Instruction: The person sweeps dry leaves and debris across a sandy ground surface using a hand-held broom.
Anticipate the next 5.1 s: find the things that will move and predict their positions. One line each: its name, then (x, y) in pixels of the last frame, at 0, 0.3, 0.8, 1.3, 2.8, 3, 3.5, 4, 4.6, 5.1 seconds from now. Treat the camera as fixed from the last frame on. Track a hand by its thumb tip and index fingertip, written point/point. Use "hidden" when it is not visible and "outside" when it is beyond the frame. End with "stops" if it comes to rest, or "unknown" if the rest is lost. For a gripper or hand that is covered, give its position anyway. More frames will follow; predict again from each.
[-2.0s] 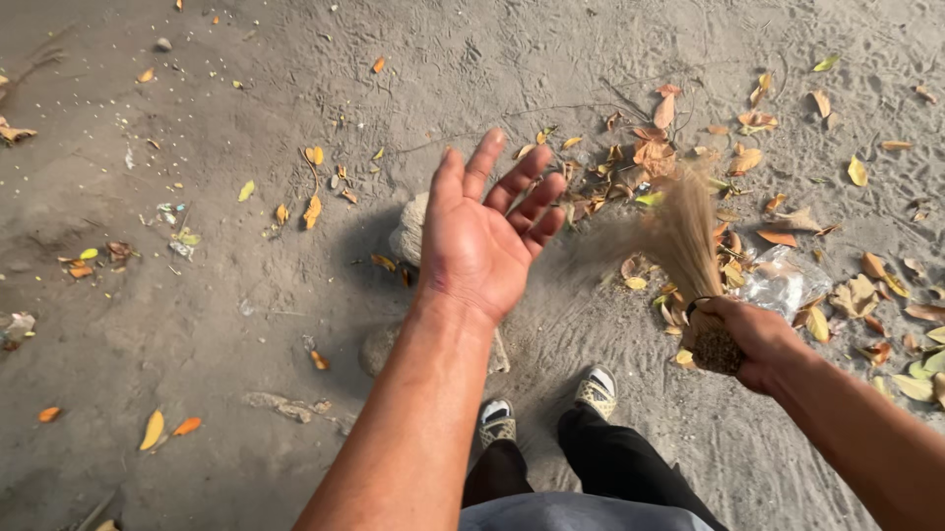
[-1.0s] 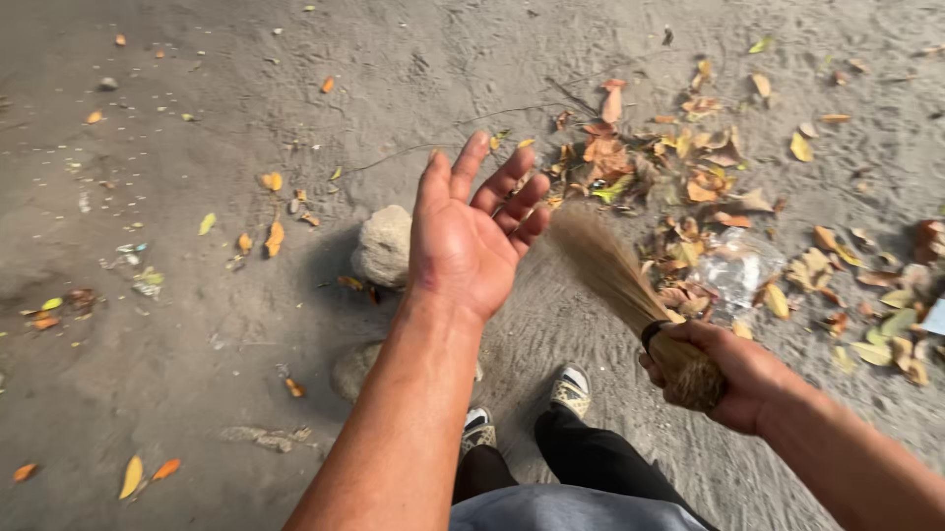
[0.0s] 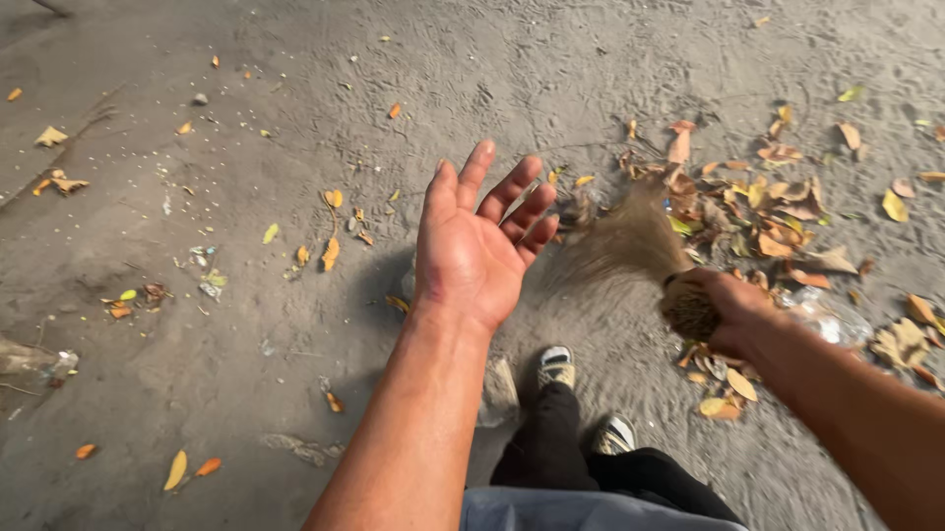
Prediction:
straw hand broom: (650, 254) (617, 222) (670, 132) (727, 246) (759, 275) (812, 183) (706, 311) (696, 358) (747, 373) (745, 222)
pile of dry leaves and litter: (746, 214) (716, 188) (722, 144) (732, 139) (797, 164) (783, 125) (785, 126) (790, 115) stops
clear plastic wrapper: (827, 317) (827, 317) (827, 317) (827, 317) (808, 318) (849, 179) (829, 76) stops
left hand: (445, 171)/(489, 149) (426, 130)/(469, 114) (483, 98)/(521, 97) (635, 124)/(663, 149) (749, 277)/(734, 290) (755, 255)/(745, 250) (694, 299)/(681, 316) (676, 356)/(663, 378) (721, 375)/(704, 394) (690, 327)/(684, 278)
right hand: (682, 275)/(676, 284) (644, 272)/(626, 288) (647, 196)/(653, 206) (754, 254)/(733, 274) outside outside/(941, 485) (911, 425)/(909, 445) (883, 475)/(879, 492) outside outside

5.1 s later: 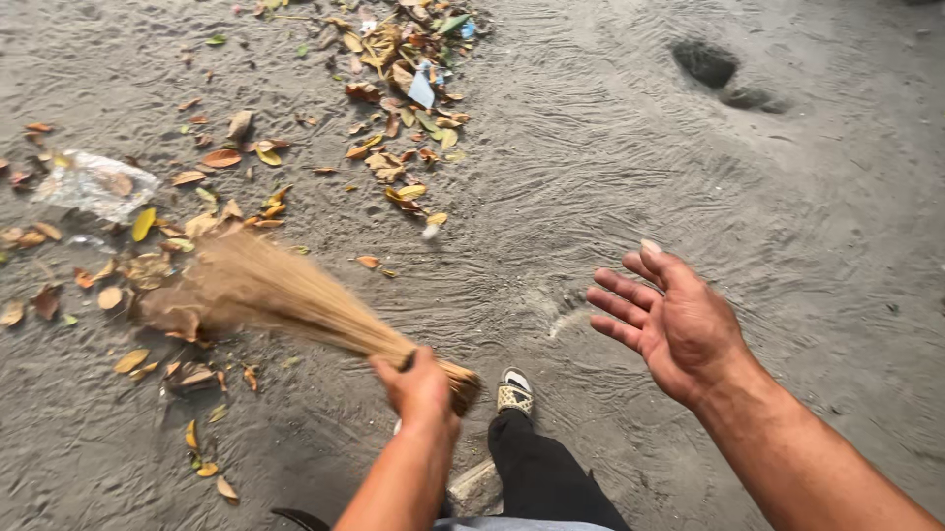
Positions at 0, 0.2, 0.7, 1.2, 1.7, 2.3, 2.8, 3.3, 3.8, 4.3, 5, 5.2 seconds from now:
straw hand broom: (310, 302) (438, 315) (338, 287) (222, 320) (460, 248) (635, 189) (532, 152) (423, 166) (396, 171) (467, 176) (467, 185) (357, 179)
pile of dry leaves and litter: (185, 265) (196, 267) (192, 270) (182, 244) (227, 228) (339, 163) (356, 143) (285, 159) (229, 174) (207, 149) (215, 154) (220, 168)
left hand: (421, 345)/(369, 351) (440, 340)/(450, 343) (389, 323)/(376, 323) (319, 324)/(278, 343) (456, 250)/(469, 260) (621, 202)/(636, 212) (570, 177)/(553, 175) (477, 195)/(468, 203) (401, 193)/(407, 203) (486, 186)/(499, 204) (480, 194)/(486, 209) (409, 206)/(397, 211)
right hand: (652, 248)/(627, 259) (614, 250)/(607, 258) (616, 258)/(603, 268) (601, 243)/(591, 252) (700, 151)/(647, 184) (797, 100)/(741, 133) (769, 101)/(723, 136) (719, 65)/(672, 107) (629, 41)/(596, 88) (579, 63)/(557, 101) (593, 66)/(573, 103) (591, 57)/(569, 93)

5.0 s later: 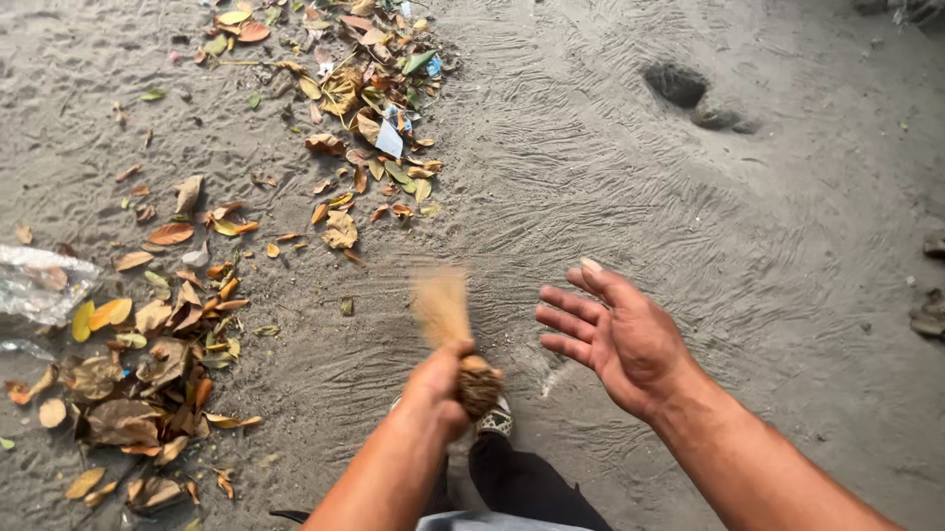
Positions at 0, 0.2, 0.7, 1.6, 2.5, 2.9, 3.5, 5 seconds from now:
straw hand broom: (450, 327) (324, 327) (406, 303) (330, 278) (312, 303) (432, 242) (491, 199) (497, 124)
pile of dry leaves and litter: (148, 361) (157, 360) (147, 363) (151, 337) (162, 313) (164, 321) (194, 265) (295, 150)
left hand: (466, 340)/(474, 350) (388, 352)/(374, 353) (394, 324)/(408, 332) (366, 277)/(376, 282) (391, 274)/(368, 304) (421, 252)/(433, 261) (487, 212)/(496, 221) (488, 138)/(501, 146)
right hand: (596, 268)/(570, 276) (595, 262)/(566, 269) (559, 247)/(539, 257) (592, 183)/(564, 200) (547, 128)/(531, 152) (546, 143)/(530, 166) (622, 73)/(590, 107) outside/(639, 36)

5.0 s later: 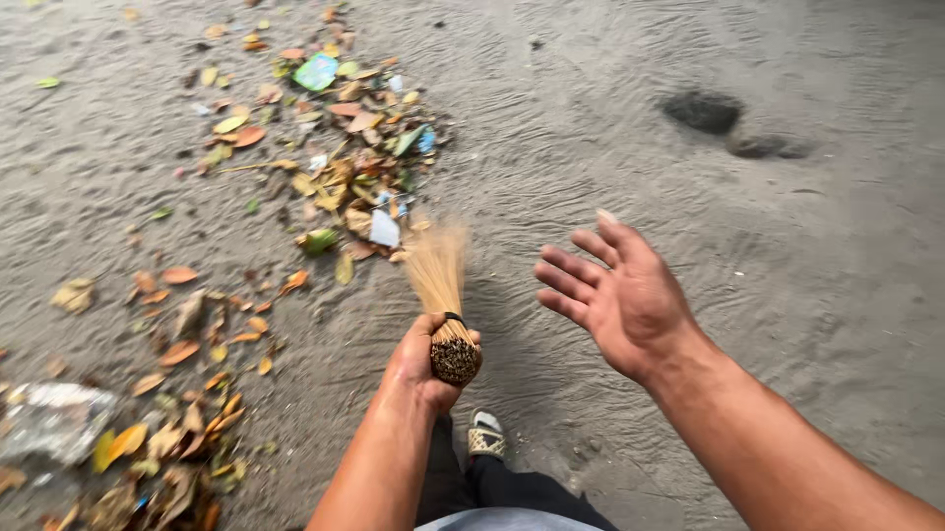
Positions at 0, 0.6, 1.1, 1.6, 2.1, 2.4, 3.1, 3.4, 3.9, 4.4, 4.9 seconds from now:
straw hand broom: (443, 295) (335, 238) (242, 213) (297, 253) (303, 224) (187, 230) (201, 287) (300, 255) (304, 219) (275, 223) (204, 194)
pile of dry leaves and litter: (192, 398) (217, 208) (219, 170) (175, 190) (179, 183) (205, 142) (163, 198) (173, 194) (194, 176) (182, 159) (213, 138)
pale blue paper scrap: (384, 229) (306, 244) (232, 259) (136, 301) stops
left hand: (433, 314)/(449, 320) (387, 264)/(382, 267) (296, 221)/(298, 229) (318, 252)/(331, 259) (317, 238)/(323, 246) (283, 244)/(247, 265) (271, 273)/(248, 302) (311, 253)/(328, 263) (315, 231)/(330, 235) (312, 245)/(306, 249) (235, 217)/(245, 219)
right hand: (607, 219)/(579, 235) (569, 177)/(552, 201) (492, 141)/(494, 171) (407, 110)/(419, 142) (417, 109)/(433, 143) (446, 101)/(454, 136) (419, 75)/(428, 114) (400, 58)/(415, 97) (452, 66)/(458, 105) (463, 63)/(464, 103) (432, 73)/(442, 111)

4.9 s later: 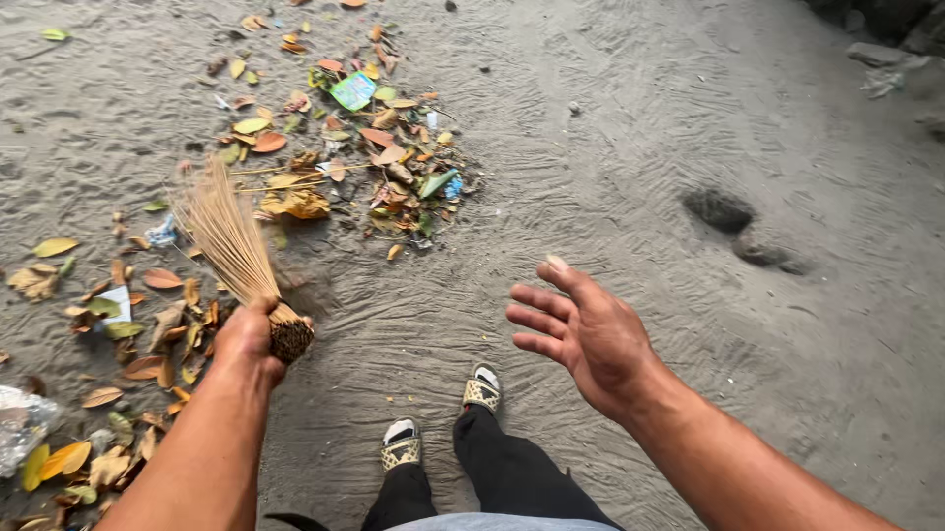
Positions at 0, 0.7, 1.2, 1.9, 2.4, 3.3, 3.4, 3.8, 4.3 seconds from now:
straw hand broom: (244, 265) (264, 313) (464, 297) (503, 266) (374, 212) (439, 155) (492, 164) (378, 130) (459, 151)
pile of dry leaves and litter: (266, 207) (217, 238) (282, 191) (339, 154) (366, 121) (337, 67) (328, 68) (336, 59) (334, 68)
small blue wrapper: (452, 186) (452, 186) (452, 186) (452, 186) (452, 186) (452, 186) (471, 100) (453, 105) (454, 101)
left hand: (272, 297)/(280, 295) (288, 322)/(302, 323) (440, 305)/(452, 313) (497, 280)/(506, 292) (444, 232)/(407, 242) (485, 182)/(472, 185) (498, 184)/(503, 192) (436, 162)/(418, 164) (459, 156)/(465, 164)
right hand: (562, 265)/(543, 273) (525, 278)/(514, 286) (598, 243)/(568, 256) (652, 175)/(613, 197) (700, 184)/(657, 208) (630, 78)/(604, 117) (625, 67)/(601, 106) (625, 71)/(603, 113) (641, 54)/(617, 101)

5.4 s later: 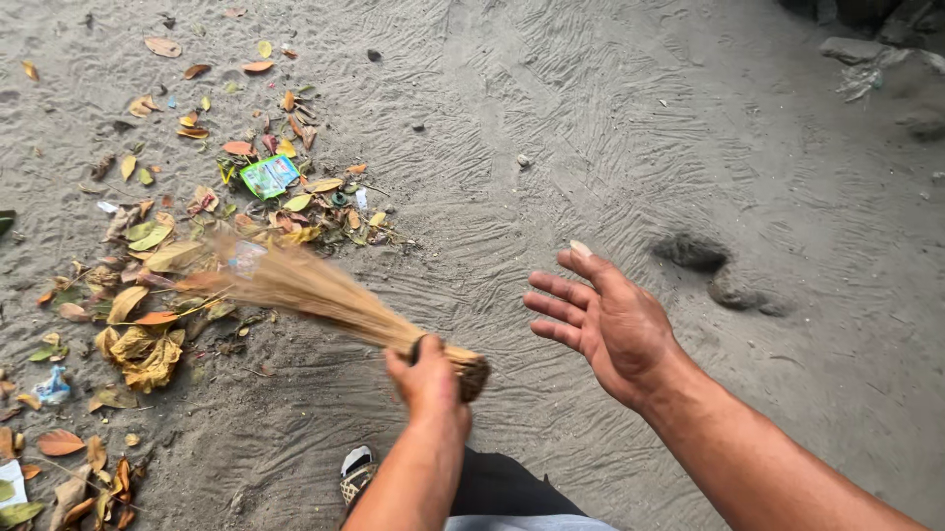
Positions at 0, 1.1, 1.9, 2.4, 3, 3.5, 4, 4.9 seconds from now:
straw hand broom: (347, 307) (279, 344) outside (144, 437) (192, 443) (239, 356) (45, 326) (299, 212)
pile of dry leaves and litter: (192, 251) (176, 272) (26, 377) (41, 369) outside outside (88, 232) (97, 218)
small blue wrapper: (244, 257) (242, 259) (242, 259) (242, 259) (242, 259) (242, 259) (94, 265) (81, 212)
left hand: (428, 341)/(384, 350) (310, 345)/(321, 346) (169, 504)/outside (166, 443)/(189, 435) (177, 455)/(204, 452) (255, 369)/(280, 369) (157, 310)/(160, 326) (357, 218)/(339, 230)
right hand: (584, 252)/(563, 259) (511, 248)/(503, 257) (265, 425)/(305, 391) (238, 460)/(290, 413) (202, 428)/(258, 389) (310, 328)/(339, 316) (365, 116)/(379, 145) (427, 79)/(430, 114)

